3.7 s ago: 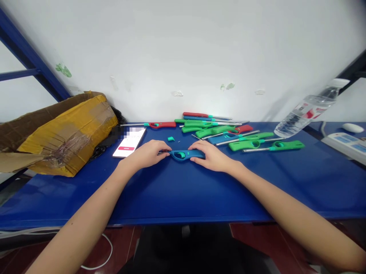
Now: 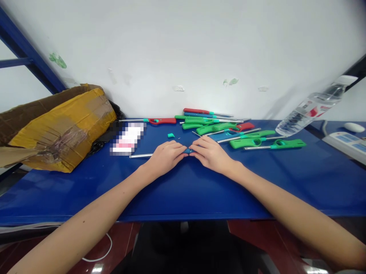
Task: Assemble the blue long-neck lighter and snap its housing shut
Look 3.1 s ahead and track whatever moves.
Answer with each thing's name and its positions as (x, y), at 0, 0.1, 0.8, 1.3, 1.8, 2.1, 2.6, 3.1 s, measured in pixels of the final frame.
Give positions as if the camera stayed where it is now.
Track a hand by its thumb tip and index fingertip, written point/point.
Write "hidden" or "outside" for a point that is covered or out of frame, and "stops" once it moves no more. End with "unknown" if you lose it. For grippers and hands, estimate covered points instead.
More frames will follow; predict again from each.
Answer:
right hand: (191, 154)/(186, 152) (191, 153)/(188, 150) (194, 155)/(191, 146) (198, 151)/(196, 148) (198, 147)/(194, 146) (196, 155)/(192, 150) (193, 158)/(189, 153) (192, 156)/(190, 155)

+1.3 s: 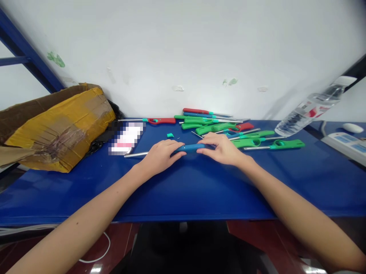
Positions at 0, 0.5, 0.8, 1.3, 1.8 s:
left hand: (184, 154)/(185, 146) (183, 158)/(187, 153) (184, 157)/(188, 152) (186, 160)/(188, 154) (186, 159)/(186, 156)
right hand: (197, 151)/(195, 149) (198, 147)/(194, 146) (195, 155)/(191, 151) (193, 158)/(188, 153) (192, 157)/(189, 156)

